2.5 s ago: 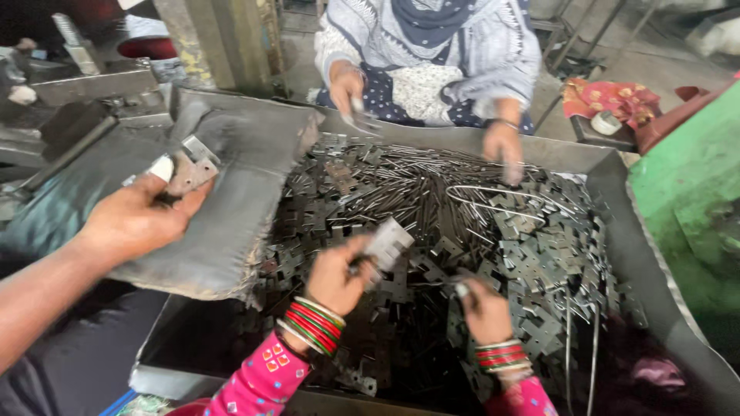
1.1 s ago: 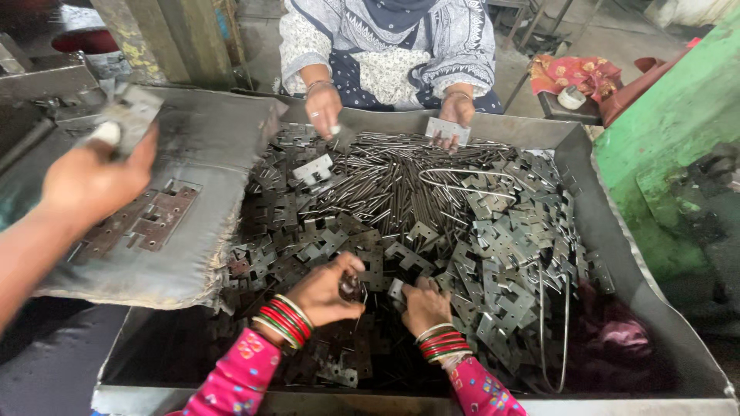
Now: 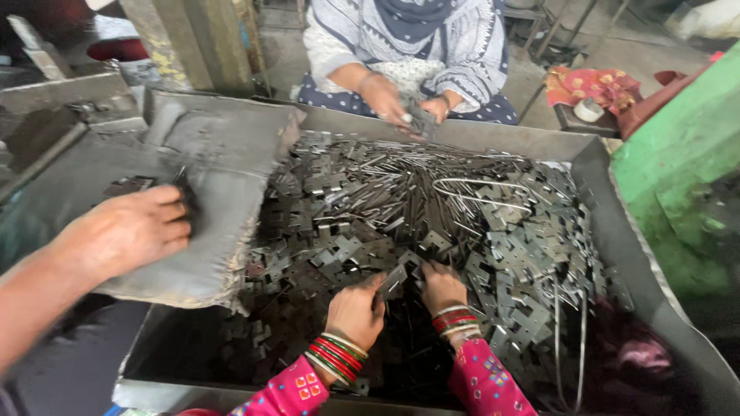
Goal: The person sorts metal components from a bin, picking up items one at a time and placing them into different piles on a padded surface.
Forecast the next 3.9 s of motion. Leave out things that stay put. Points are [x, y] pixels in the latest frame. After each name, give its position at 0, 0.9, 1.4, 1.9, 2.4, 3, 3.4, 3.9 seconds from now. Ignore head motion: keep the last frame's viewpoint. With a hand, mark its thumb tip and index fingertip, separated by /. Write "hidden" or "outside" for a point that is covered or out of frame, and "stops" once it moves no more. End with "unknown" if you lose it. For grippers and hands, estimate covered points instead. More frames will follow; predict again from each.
steel hinge leaf: hidden [534, 339] [394, 317] [391, 317] [412, 306] [406, 302] [161, 206] [184, 216]
steel hinge leaf: hidden hidden [350, 291] [364, 266] [350, 266] [387, 287] [146, 214] [164, 218]
left hand: [377, 299]/[382, 275] [353, 302]/[351, 293] [348, 309]/[337, 292] [346, 256]/[360, 259] [347, 257]/[348, 255] [376, 307]/[373, 284] [198, 220]/[188, 198] [359, 309]/[357, 296]
right hand: [419, 280]/[425, 264] [557, 314]/[536, 308] [407, 326]/[410, 314] [399, 335]/[401, 321] [409, 316]/[416, 306] [420, 310]/[414, 302] [487, 331]/[498, 312] [572, 303]/[558, 293]

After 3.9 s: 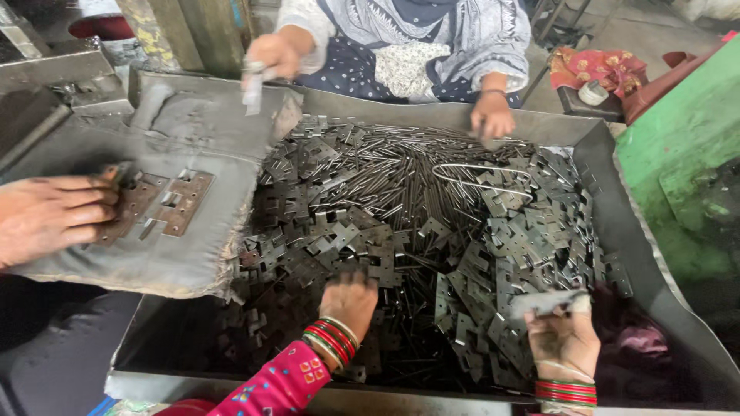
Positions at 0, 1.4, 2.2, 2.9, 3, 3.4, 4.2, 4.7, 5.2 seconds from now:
steel hinge leaf: [548, 305] [440, 323] hidden hidden hidden hidden hidden hidden hidden
steel hinge leaf: hidden hidden hidden [481, 349] [439, 334] [429, 345] [455, 327] [185, 212] [185, 212]
steel hinge leaf: hidden hidden hidden hidden hidden [370, 292] [372, 252] [164, 213] [164, 213]
steel hinge leaf: hidden hidden hidden hidden hidden hidden hidden [468, 331] [563, 342]
left hand: [365, 300]/[363, 287] [435, 333]/[434, 298] [146, 180]/[107, 150] [354, 309]/[353, 307] [354, 317]/[350, 310] [364, 267]/[376, 276] [346, 273]/[347, 264] [279, 224]/[260, 186] [385, 351]/[378, 345]
right hand: [583, 298]/[569, 288] [453, 305]/[437, 304] [439, 334]/[452, 322] [485, 314]/[466, 318] [434, 339]/[441, 335] [438, 368]/[435, 355] [438, 329]/[451, 310] [457, 336]/[468, 315] [572, 327]/[546, 315]

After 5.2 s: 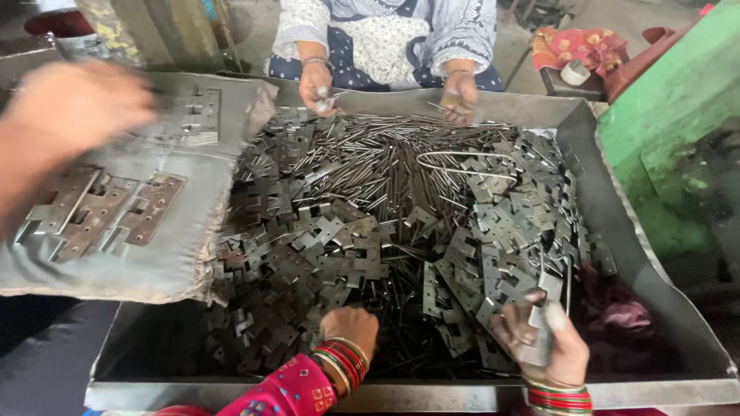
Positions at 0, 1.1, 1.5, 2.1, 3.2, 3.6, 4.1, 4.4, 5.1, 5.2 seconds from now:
steel hinge leaf: [541, 321] [489, 304] [412, 304] hidden hidden hidden hidden hidden hidden hidden
steel hinge leaf: hidden [367, 260] [396, 290] [133, 201] hidden hidden hidden hidden hidden hidden
steel hinge leaf: hidden hidden hidden [458, 302] [388, 322] [385, 316] [461, 324] [404, 305] [190, 219] [152, 204]
steel hinge leaf: hidden hidden hidden hidden [357, 289] [340, 261] [365, 272] [389, 295] [132, 206] [132, 206]
left hand: [370, 341]/[363, 334] [362, 253]/[370, 251] [385, 311]/[386, 285] [168, 205]/[166, 193] [353, 289]/[348, 287] [344, 247]/[349, 251] [369, 264]/[371, 260] [381, 326]/[378, 292] [235, 205]/[215, 172] [305, 243]/[291, 225]
right hand: [550, 306]/[524, 296] [487, 288]/[475, 285] [412, 319]/[417, 299] [451, 298]/[457, 289] [391, 337]/[403, 327] [396, 337]/[400, 323] [463, 300]/[445, 295] [413, 311]/[402, 297] [442, 323]/[454, 314] [445, 315]/[456, 308]

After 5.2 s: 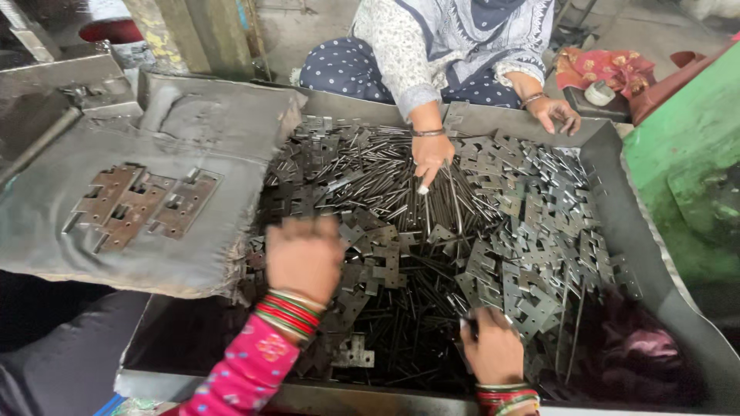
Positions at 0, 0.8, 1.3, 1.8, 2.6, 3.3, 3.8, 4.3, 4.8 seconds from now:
steel hinge leaf: [472, 326] [421, 295] [423, 288] [502, 299] hidden hidden hidden hidden hidden
steel hinge leaf: hidden [397, 296] [379, 270] [383, 255] [207, 182] hidden hidden hidden hidden
steel hinge leaf: hidden hidden hidden hidden hidden [504, 289] [451, 274] [448, 300] hidden
steel hinge leaf: hidden hidden hidden hidden hidden [385, 262] [364, 221] [432, 304] [208, 189]
left hand: [332, 248]/[319, 230] [385, 298]/[379, 293] [377, 266]/[381, 266] [380, 252]/[385, 251] [212, 197]/[200, 184] [389, 281]/[391, 264] [336, 239]/[342, 217] [438, 319]/[427, 286] [227, 198]/[227, 193]
right hand: [466, 327]/[477, 321] [436, 308]/[438, 303] [430, 296]/[434, 290] [513, 269]/[499, 274] [463, 298]/[476, 283] [490, 283]/[480, 277] [441, 282]/[449, 276] [456, 286]/[438, 286] [454, 309]/[470, 295]

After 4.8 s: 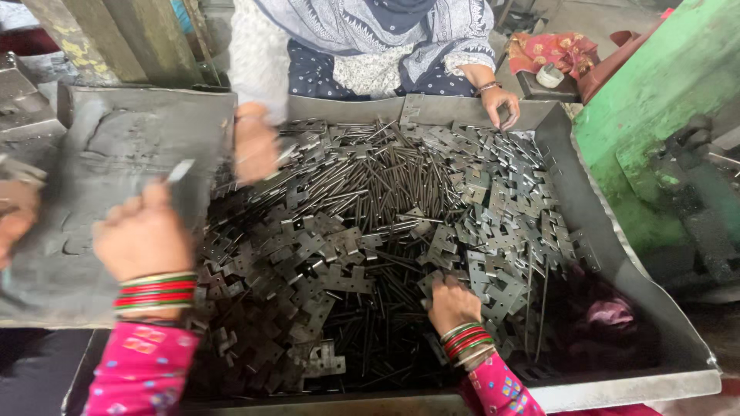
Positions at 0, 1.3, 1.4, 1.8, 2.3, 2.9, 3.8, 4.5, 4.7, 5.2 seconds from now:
steel hinge leaf: [145, 208] [125, 221] [125, 221] [125, 221] hidden hidden hidden hidden hidden hidden
steel hinge leaf: hidden [322, 251] [325, 253] [387, 297] [382, 269] [99, 222] hidden hidden hidden hidden
steel hinge leaf: hidden [452, 278] [460, 299] [405, 298] hidden hidden hidden hidden hidden hidden
steel hinge pin: hidden [414, 312] [445, 299] hidden hidden hidden hidden hidden hidden hidden
steel hinge leaf: hidden hidden hidden hidden hidden [464, 292] [382, 309] [484, 285] [433, 295] [141, 216]
steel hinge leaf: hidden hidden hidden hidden hidden hidden hidden [322, 226] [379, 277] [117, 224]
left hand: [170, 215]/[169, 209] [318, 234]/[326, 239] [320, 234]/[329, 238] [392, 324]/[380, 290] [359, 290]/[364, 261] [118, 221]/[115, 219] [324, 291]/[331, 270] [312, 248]/[319, 221] [386, 298]/[378, 272] [175, 222]/[171, 210]
right hand: [424, 303]/[438, 288] [431, 285]/[428, 282] [456, 273]/[445, 274] [407, 299]/[403, 292] [461, 297]/[460, 280] [493, 285]/[492, 275] [381, 326]/[397, 312] [497, 264]/[488, 264] [436, 279]/[422, 280] [431, 311]/[429, 286]

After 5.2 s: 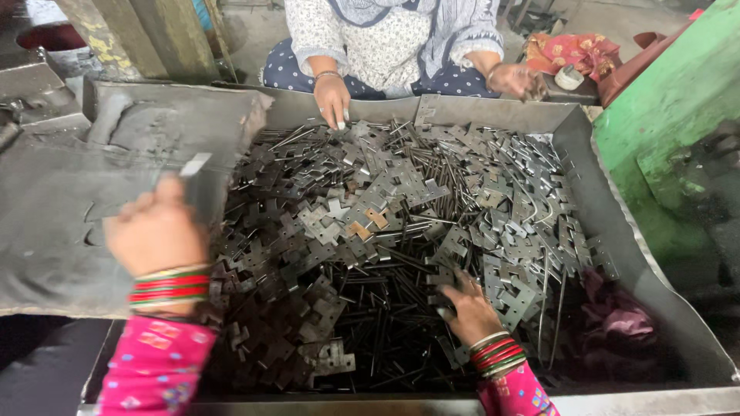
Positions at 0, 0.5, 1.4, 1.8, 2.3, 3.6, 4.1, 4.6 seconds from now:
steel hinge leaf: hidden [476, 300] [423, 279] [397, 289] [470, 286] [160, 210] stops
steel hinge leaf: hidden hidden [343, 264] [335, 268] [339, 257] [140, 210] stops
steel hinge leaf: hidden hidden hidden hidden hidden [488, 286] [402, 297] [492, 289]
left hand: [189, 214]/[185, 202] [348, 299]/[320, 295] [328, 247]/[345, 237] [333, 256]/[336, 248] [339, 251]/[340, 248] [349, 356]/[350, 326] [341, 307]/[339, 302] [318, 254]/[332, 234]
right hand: [440, 312]/[439, 286] [508, 277]/[496, 272] [416, 286]/[423, 276] [391, 300]/[402, 287] [474, 259]/[462, 259] [489, 280]/[476, 269] [417, 305]/[411, 296] [501, 259]/[487, 258]

